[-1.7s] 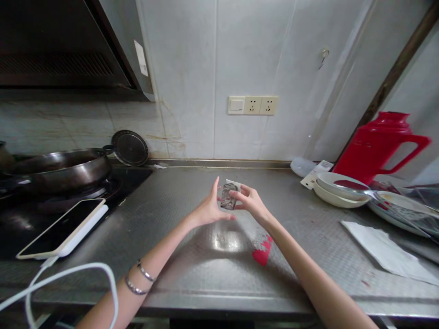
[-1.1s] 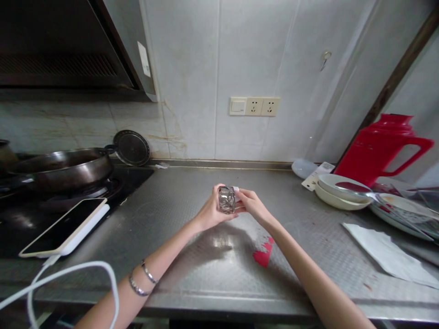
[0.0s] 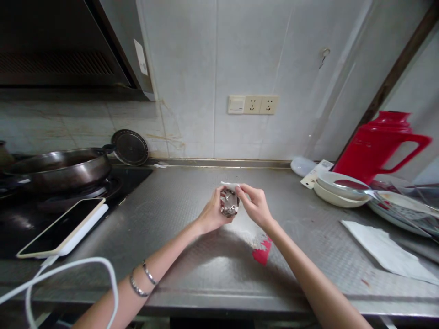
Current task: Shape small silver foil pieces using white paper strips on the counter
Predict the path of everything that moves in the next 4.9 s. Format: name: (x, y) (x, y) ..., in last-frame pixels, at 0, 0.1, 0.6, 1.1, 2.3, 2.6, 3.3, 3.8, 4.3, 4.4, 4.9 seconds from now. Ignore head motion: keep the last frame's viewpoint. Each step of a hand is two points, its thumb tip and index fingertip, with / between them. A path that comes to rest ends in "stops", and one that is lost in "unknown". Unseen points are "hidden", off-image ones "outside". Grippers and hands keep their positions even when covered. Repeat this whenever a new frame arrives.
small shiny silver faceted piece: (229, 203) (228, 204) (228, 203) (229, 202) (227, 203) (225, 203) (220, 196) (228, 202) (224, 204) (223, 201) (227, 200)
small folded white paper strip: (229, 186) (223, 189) (228, 195) (229, 187) (224, 190) (222, 197) (221, 190) (222, 190) (219, 200) (219, 203) (222, 188)
left hand: (234, 216)/(227, 189) (235, 216)/(229, 193) (236, 217)/(227, 190) (241, 218)/(230, 195) (238, 217)/(227, 194) (238, 213)/(229, 196) (236, 203)/(227, 194) (242, 213)/(234, 203) (238, 214)/(230, 203) (238, 211)/(229, 202) (241, 209)/(233, 198)
right hand: (237, 189)/(230, 193) (234, 196)/(224, 192) (236, 194)/(230, 200) (236, 188)/(229, 195) (232, 194)/(225, 195) (230, 201)/(220, 198) (231, 199)/(222, 193) (233, 193)/(224, 191) (227, 206)/(218, 206) (229, 201)/(222, 205) (234, 195)/(223, 189)

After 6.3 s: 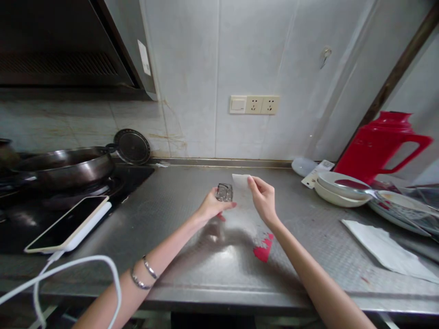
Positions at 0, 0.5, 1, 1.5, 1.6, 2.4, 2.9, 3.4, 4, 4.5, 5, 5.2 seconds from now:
small shiny silver faceted piece: (224, 193) (227, 193) (231, 194) (227, 195) (228, 197) (226, 196) (232, 203) (231, 202) (231, 201) (230, 198) (224, 192) (224, 190)
small folded white paper strip: (240, 180) (227, 181) (237, 183) (236, 184) (236, 184) (228, 184) (234, 185) (227, 195) (227, 189) (235, 187) (227, 186) (228, 187)
left hand: (238, 204)/(226, 192) (239, 204)/(230, 190) (237, 216)/(222, 173) (238, 216)/(230, 184) (239, 217)/(231, 185) (240, 210)/(228, 186) (241, 219)/(231, 190) unknown
right hand: (247, 180)/(239, 182) (229, 200)/(225, 182) (235, 185)/(229, 185) (235, 185)/(228, 189) (235, 186)/(230, 189) (237, 191)/(229, 185) (241, 187)/(233, 183) (235, 196)/(226, 197) (236, 193)/(226, 190) (241, 186)/(233, 189) (237, 193)/(228, 187) (237, 196)/(228, 190)

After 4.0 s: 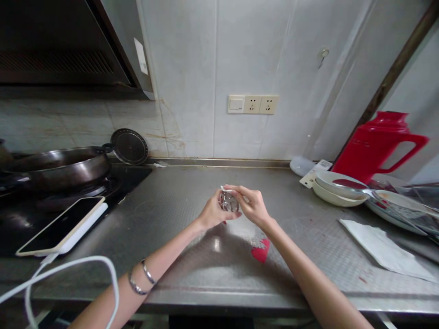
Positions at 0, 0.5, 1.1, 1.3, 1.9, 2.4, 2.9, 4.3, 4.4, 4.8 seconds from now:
small shiny silver faceted piece: (228, 201) (228, 198) (222, 192) (222, 190) (224, 199) (223, 195) (226, 195) (227, 200) stops
small folded white paper strip: (224, 189) (232, 187) (225, 187) (225, 188) (222, 191) (222, 201) (232, 185) (234, 184) (231, 187) (227, 190)
left hand: (241, 214)/(232, 193) (239, 209)/(229, 194) (236, 200)/(225, 190) (235, 198)/(226, 189) (239, 211)/(230, 194) (236, 207)/(226, 192) (238, 207)/(222, 185) (237, 218)/(229, 190) (237, 218)/(230, 190) (236, 215)/(226, 190)
right hand: (234, 193)/(224, 190) (239, 186)/(231, 189) (235, 194)/(226, 188) (235, 196)/(225, 190) (230, 199)/(219, 193) (229, 199)/(221, 202) (232, 190)/(225, 184) (238, 185)/(235, 185) (234, 188)/(229, 190) (233, 195)/(227, 197)

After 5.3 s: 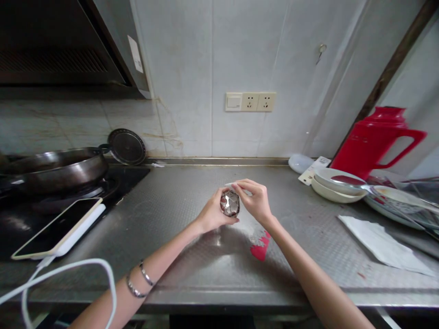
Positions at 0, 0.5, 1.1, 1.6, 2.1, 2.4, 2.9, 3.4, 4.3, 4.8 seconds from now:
small shiny silver faceted piece: (230, 203) (222, 199) (222, 200) (217, 190) (220, 193) (215, 188) (224, 198) (219, 196) (219, 194) (225, 196)
small folded white paper strip: (231, 186) (222, 190) (223, 189) (224, 191) (225, 188) (223, 192) (221, 191) (221, 191) (219, 195) (230, 183)
left hand: (238, 221)/(230, 191) (233, 211)/(224, 189) (233, 212)/(226, 192) (230, 201)/(218, 185) (235, 204)/(223, 189) (230, 195)/(219, 188) (238, 210)/(232, 194) (232, 202)/(227, 195) (230, 206)/(223, 194) (237, 210)/(228, 187)
right hand: (234, 185)/(230, 189) (226, 199)/(218, 202) (226, 202)/(217, 201) (232, 195)/(225, 194) (232, 193)/(224, 189) (230, 197)/(222, 195) (230, 194)/(220, 190) (228, 201)/(218, 199) (224, 206)/(213, 204) (234, 182)/(228, 185)

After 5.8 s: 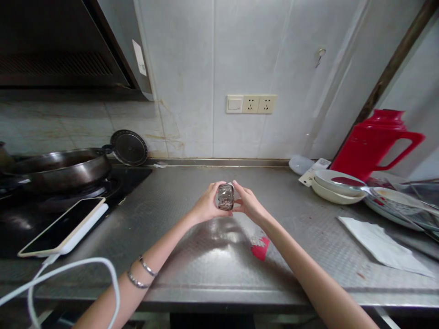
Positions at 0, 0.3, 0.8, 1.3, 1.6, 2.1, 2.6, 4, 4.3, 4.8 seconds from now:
small folded white paper strip: (234, 184) (237, 186) (228, 185) (233, 178) (225, 189) (225, 196) (226, 186) (232, 182) (228, 186) (235, 179)
left hand: (233, 216)/(228, 184) (237, 216)/(228, 185) (236, 212)/(225, 186) (234, 213)/(224, 187) (238, 218)/(230, 193) (237, 213)/(226, 188) (241, 211)/(231, 190) (239, 211)/(232, 196) (239, 208)/(233, 192) (234, 199)/(228, 194)
right hand: (231, 184)/(223, 188) (236, 185)/(234, 187) (234, 190)/(226, 185) (240, 184)/(233, 181) (232, 193)/(223, 190) (232, 194)/(224, 194) (236, 190)/(226, 186) (239, 183)/(233, 184) (234, 190)/(226, 187) (242, 181)/(235, 178)

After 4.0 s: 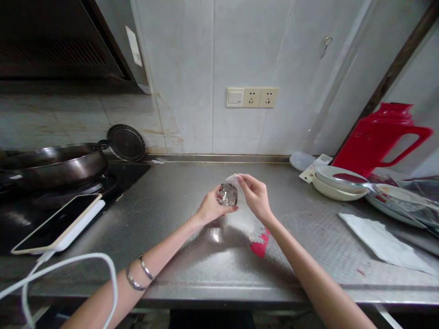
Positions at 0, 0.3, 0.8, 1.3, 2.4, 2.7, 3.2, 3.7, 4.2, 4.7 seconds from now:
small shiny silver faceted piece: (228, 195) (227, 194) (222, 188) (222, 188) (220, 190) (223, 191) (222, 188) (223, 194) stops
small folded white paper strip: (232, 178) (227, 183) (234, 175) (225, 184) (221, 193) (236, 174) (228, 178) (230, 183) (237, 176) (223, 186)
left hand: (238, 208)/(231, 192) (239, 205)/(232, 189) (234, 196)/(227, 190) (233, 194)/(230, 189) (228, 202)/(222, 189) (236, 202)/(225, 188) (235, 199)/(227, 181) (233, 212)/(220, 174) (237, 212)/(226, 184) (236, 213)/(226, 183)
right hand: (239, 179)/(232, 180) (234, 186)/(225, 184) (242, 177)/(235, 174) (234, 190)/(224, 186) (223, 202)/(213, 203) (240, 178)/(235, 176) (227, 194)/(224, 176) (227, 185)/(222, 185) (242, 180)/(238, 182) (232, 189)/(222, 184)

